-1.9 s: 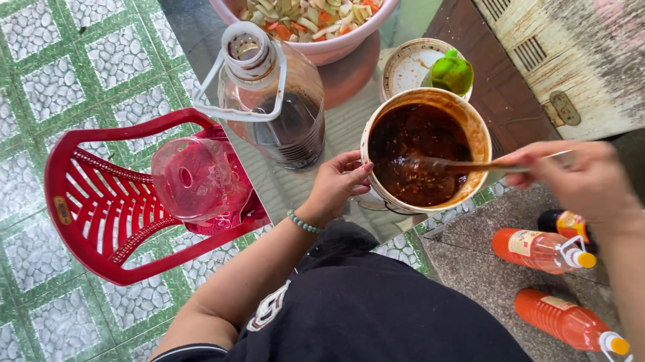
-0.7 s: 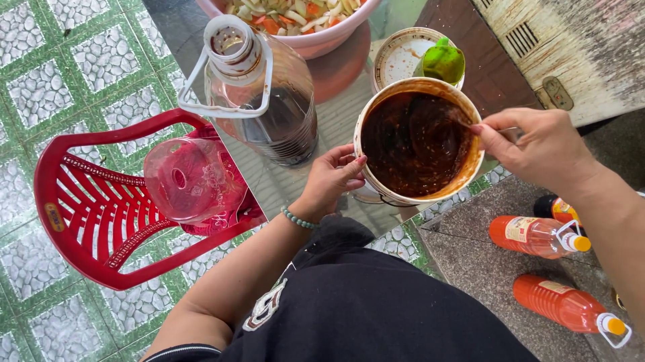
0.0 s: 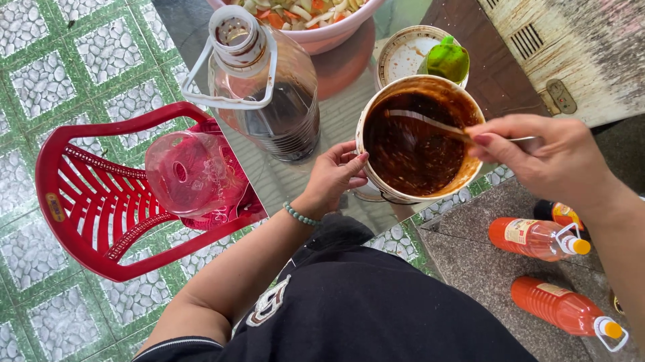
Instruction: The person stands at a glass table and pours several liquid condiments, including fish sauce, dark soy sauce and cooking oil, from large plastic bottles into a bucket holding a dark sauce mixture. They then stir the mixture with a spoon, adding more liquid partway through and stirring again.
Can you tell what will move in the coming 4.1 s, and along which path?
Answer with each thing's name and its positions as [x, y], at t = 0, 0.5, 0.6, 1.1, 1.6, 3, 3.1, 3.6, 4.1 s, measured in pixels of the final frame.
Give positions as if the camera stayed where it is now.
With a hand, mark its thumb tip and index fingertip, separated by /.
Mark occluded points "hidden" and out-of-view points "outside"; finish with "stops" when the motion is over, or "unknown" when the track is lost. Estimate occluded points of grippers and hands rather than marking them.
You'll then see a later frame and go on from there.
long metal spoon: [453, 131] [461, 161] [454, 144] [444, 154] [400, 148] [439, 142] [440, 152] [490, 141] [471, 149]
right hand: [488, 144]/[476, 135] [484, 157]/[475, 160] [488, 152]/[475, 147] [451, 173]/[448, 165] [406, 164]/[403, 156] [441, 145]/[441, 139] [440, 162]/[438, 155] [587, 134]/[558, 148] [476, 160]/[473, 155]

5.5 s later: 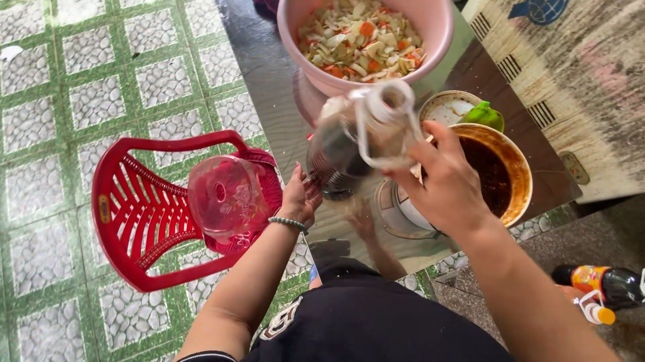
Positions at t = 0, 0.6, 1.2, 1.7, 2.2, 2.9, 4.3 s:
large ribbed clear bottle of dark sauce, uncapped: [355, 143] [352, 155] [327, 143] [344, 119] [367, 97] [376, 102] [392, 68]
left hand: [297, 164]/[309, 172] [262, 121]/[264, 130] [256, 103]/[229, 110] [286, 74]/[248, 64] [372, 69]/[316, 31] [374, 91]/[323, 48] outside
right hand: [389, 170]/[404, 146] [423, 191]/[414, 179] [412, 180]/[403, 196] [421, 182]/[411, 189] [423, 183]/[415, 188] [443, 183]/[429, 175] [458, 176]/[437, 200]

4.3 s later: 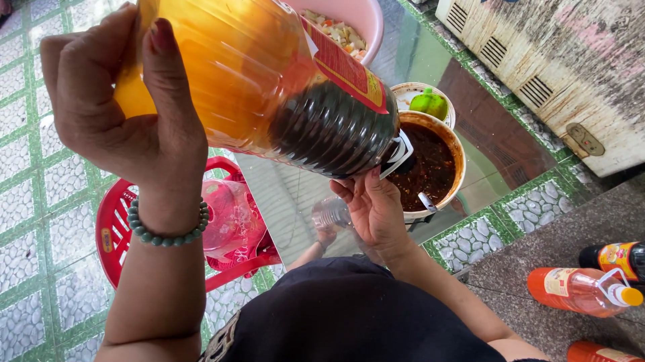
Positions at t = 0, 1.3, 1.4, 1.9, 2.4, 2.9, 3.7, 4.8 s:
large ribbed clear bottle of dark sauce, uncapped: [270, 85] [269, 95] [270, 97] [266, 94] [260, 93] [264, 90] [264, 93] [250, 92]
left hand: [163, 26]/[147, 32] [160, 48]/[150, 61] [163, 52]/[155, 65] [145, 52]/[142, 64] [144, 49]/[133, 54] [140, 45]/[137, 58] [136, 46]/[133, 58] [90, 81]/[85, 82]
right hand: [378, 170]/[363, 196] [374, 173]/[359, 193] [373, 174]/[358, 193] [370, 171]/[358, 192] [369, 168]/[354, 182] [372, 165]/[358, 179] [376, 164]/[364, 184] [377, 166]/[362, 173]

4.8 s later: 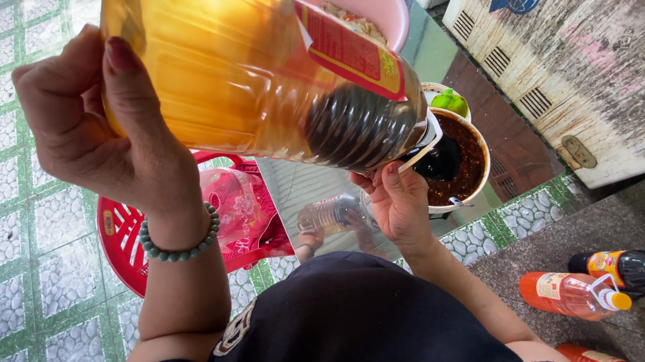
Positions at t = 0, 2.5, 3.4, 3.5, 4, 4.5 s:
long metal spoon: [456, 201] [456, 201] [456, 201] [456, 201] [456, 201] [431, 192]
large ribbed clear bottle of dark sauce, uncapped: [277, 82] [593, 324] [477, 278] [478, 276] [460, 282] [460, 282]
left hand: [120, 56]/[112, 56] [337, 223]/[333, 235] [364, 245]/[356, 212] [370, 246]/[365, 214] [369, 266]/[366, 228] [331, 252]/[319, 198]
right hand: [392, 167]/[377, 174] outside [470, 291]/[478, 292] [471, 286]/[482, 285] [415, 197]/[423, 168] [394, 173]/[395, 164]

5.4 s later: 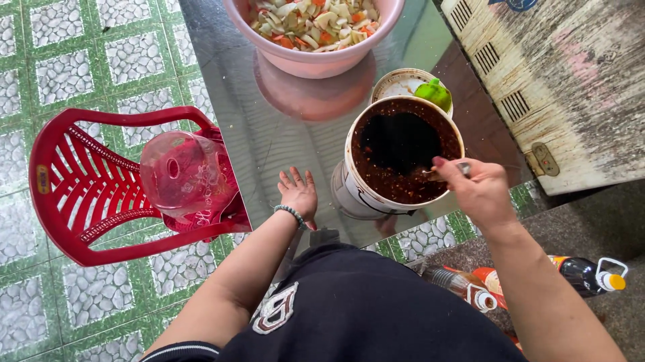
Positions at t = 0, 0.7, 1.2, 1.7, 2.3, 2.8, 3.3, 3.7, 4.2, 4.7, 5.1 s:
long metal spoon: [443, 171] [478, 140] [442, 145] [485, 161] [467, 133] [465, 168] [478, 148] [465, 146] [432, 180] [478, 157] [464, 154]
right hand: [437, 167]/[435, 173] [566, 153]/[549, 161] [463, 177]/[459, 162] [539, 139]/[525, 151] [526, 162]/[514, 153] [503, 155]/[490, 160] [583, 160]/[556, 170] [541, 175]/[523, 178] [441, 181]/[439, 180] [579, 164]/[564, 172] [556, 181]/[535, 188]

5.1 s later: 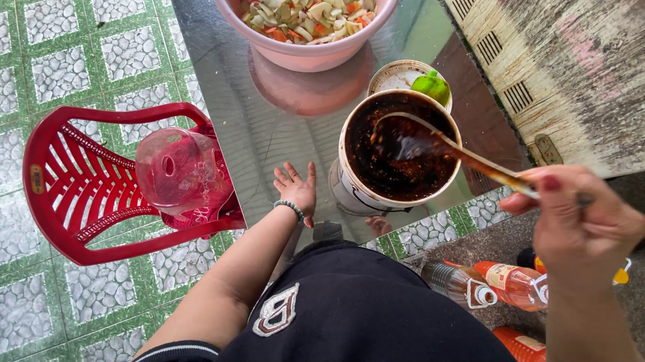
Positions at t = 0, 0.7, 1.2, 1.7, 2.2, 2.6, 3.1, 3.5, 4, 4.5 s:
long metal spoon: [459, 151] [447, 156] [481, 137] [452, 136] [467, 150] [476, 136] [415, 183] [446, 142] [411, 184] [439, 146]
right hand: [551, 181]/[529, 188] [468, 162]/[462, 168] [603, 153]/[576, 164] [485, 166]/[483, 159] [566, 145]/[550, 154] [562, 152]/[534, 157] [432, 199]/[430, 194] [472, 185]/[475, 173] [436, 209]/[436, 201] [458, 183]/[459, 175]

